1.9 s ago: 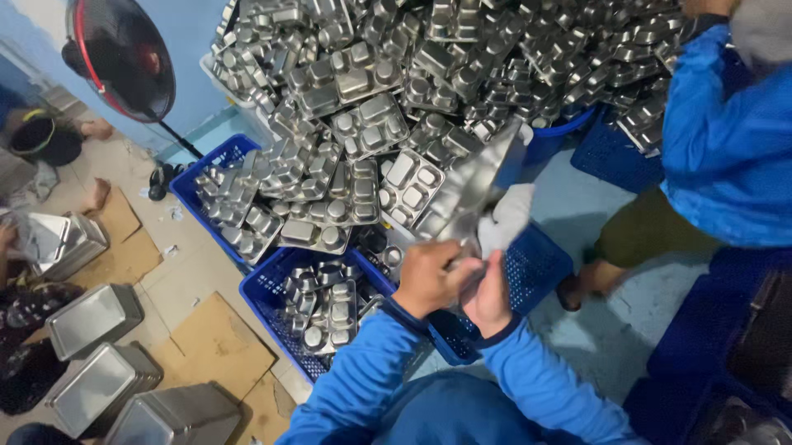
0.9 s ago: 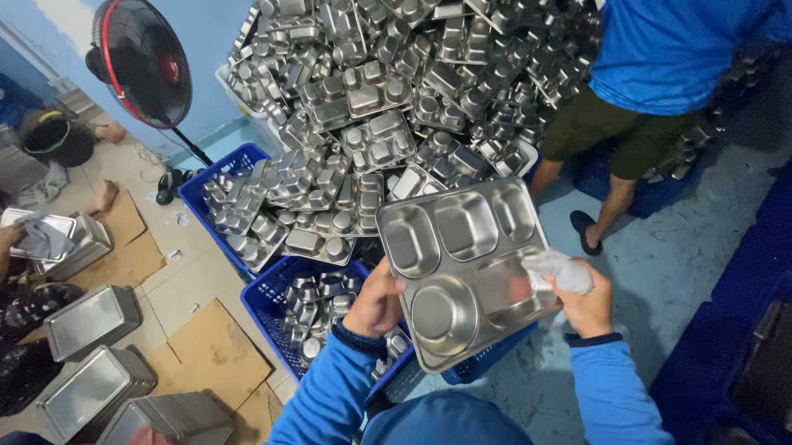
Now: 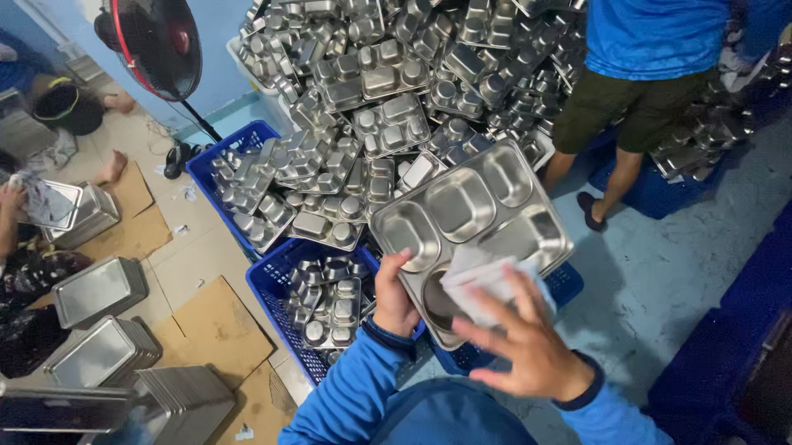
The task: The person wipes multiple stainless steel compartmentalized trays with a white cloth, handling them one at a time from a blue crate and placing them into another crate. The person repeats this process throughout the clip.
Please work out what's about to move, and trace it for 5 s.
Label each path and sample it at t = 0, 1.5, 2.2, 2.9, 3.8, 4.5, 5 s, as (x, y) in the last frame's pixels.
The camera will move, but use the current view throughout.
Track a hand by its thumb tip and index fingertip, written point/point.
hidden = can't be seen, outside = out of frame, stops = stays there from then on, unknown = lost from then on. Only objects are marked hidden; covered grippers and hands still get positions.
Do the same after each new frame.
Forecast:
stainless steel compartment tray: (470, 235) (455, 238) (436, 211) (465, 209) (482, 187) (470, 194) (484, 218)
white cloth: (493, 287) (626, 295) (505, 311) (445, 305) (466, 317) (466, 302) (514, 317)
left hand: (406, 252)/(421, 233) (372, 243)/(393, 228) (309, 256)/(365, 200) (404, 227)/(429, 226) (417, 212)/(423, 198) (413, 209)/(426, 202) (416, 250)/(434, 236)
right hand: (479, 369)/(461, 326) (659, 302)/(648, 258) (514, 277)/(522, 254) (439, 276)/(432, 259) (466, 297)/(466, 287) (476, 308)/(469, 282) (538, 273)/(547, 257)

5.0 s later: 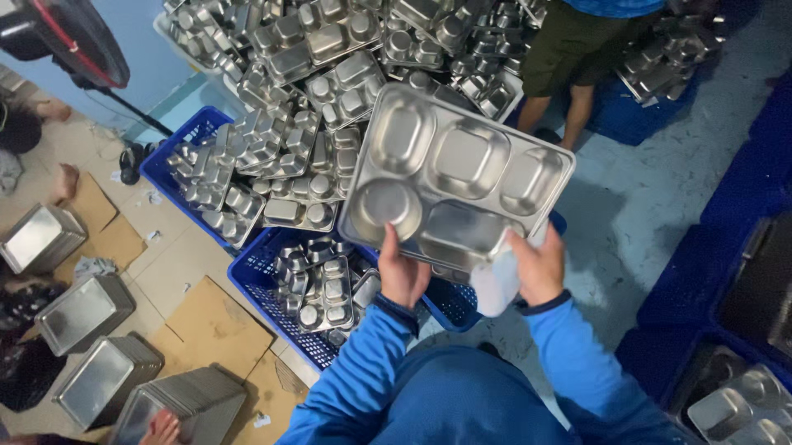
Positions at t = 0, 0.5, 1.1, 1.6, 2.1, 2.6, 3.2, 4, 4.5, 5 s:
stainless steel compartment tray: (455, 183) (478, 282) (479, 264) (473, 253) (453, 244) (436, 240) (421, 241) (454, 239) (471, 235) (462, 193)
white cloth: (497, 279) (486, 228) (485, 255) (489, 253) (450, 261) (447, 301) (508, 280) (445, 295) (450, 300) (457, 323)
left hand: (389, 227)/(407, 209) (443, 246)/(446, 208) (402, 209)/(425, 205) (387, 209)/(411, 201) (367, 207)/(393, 199) (329, 215)/(360, 203) (312, 221)/(349, 203) (432, 283)/(424, 225) (428, 247)/(434, 212) (381, 225)/(410, 204)
right hand: (517, 232)/(524, 214) (510, 231)/(488, 211) (486, 235)/(480, 207) (475, 233)/(463, 200) (457, 228)/(446, 192) (454, 288)/(423, 254) (534, 271)/(525, 225) (429, 271)/(433, 243) (432, 266)/(431, 244) (445, 289)/(449, 271)

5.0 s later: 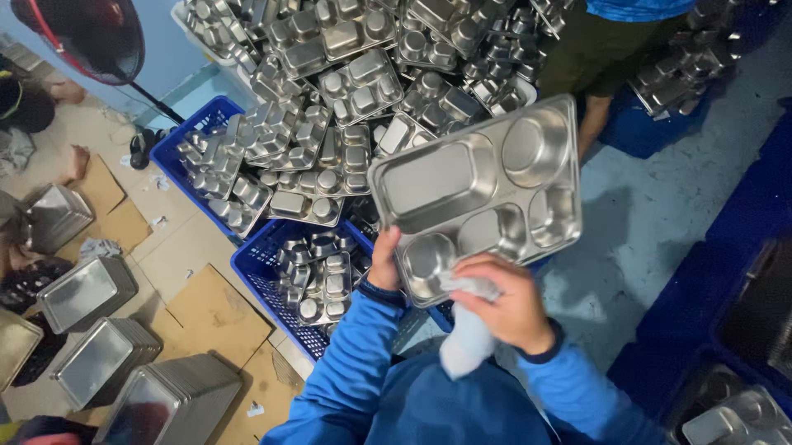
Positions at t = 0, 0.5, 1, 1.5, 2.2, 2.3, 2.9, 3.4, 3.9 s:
stainless steel compartment tray: (476, 198) (478, 187) (484, 185) (486, 192) (510, 209) (507, 211) (508, 217) (507, 232) (491, 245)
white cloth: (468, 328) (503, 294) (482, 299) (472, 240) (483, 274) (475, 281) (483, 225) (463, 262) (462, 270)
left hand: (394, 226)/(423, 207) (387, 207)/(419, 185) (398, 210)/(434, 189) (410, 207)/(446, 203) (452, 259)/(457, 200) (450, 258)/(457, 201) (426, 241)/(451, 217) (442, 244)/(455, 214) (438, 253)/(448, 232)
right hand: (457, 293)/(462, 275) (523, 253)/(534, 228) (494, 263)/(514, 228) (432, 323)/(459, 248) (444, 309)/(440, 292) (447, 305)/(440, 285) (491, 287)/(479, 221) (453, 266)/(446, 244) (443, 276)/(441, 241)

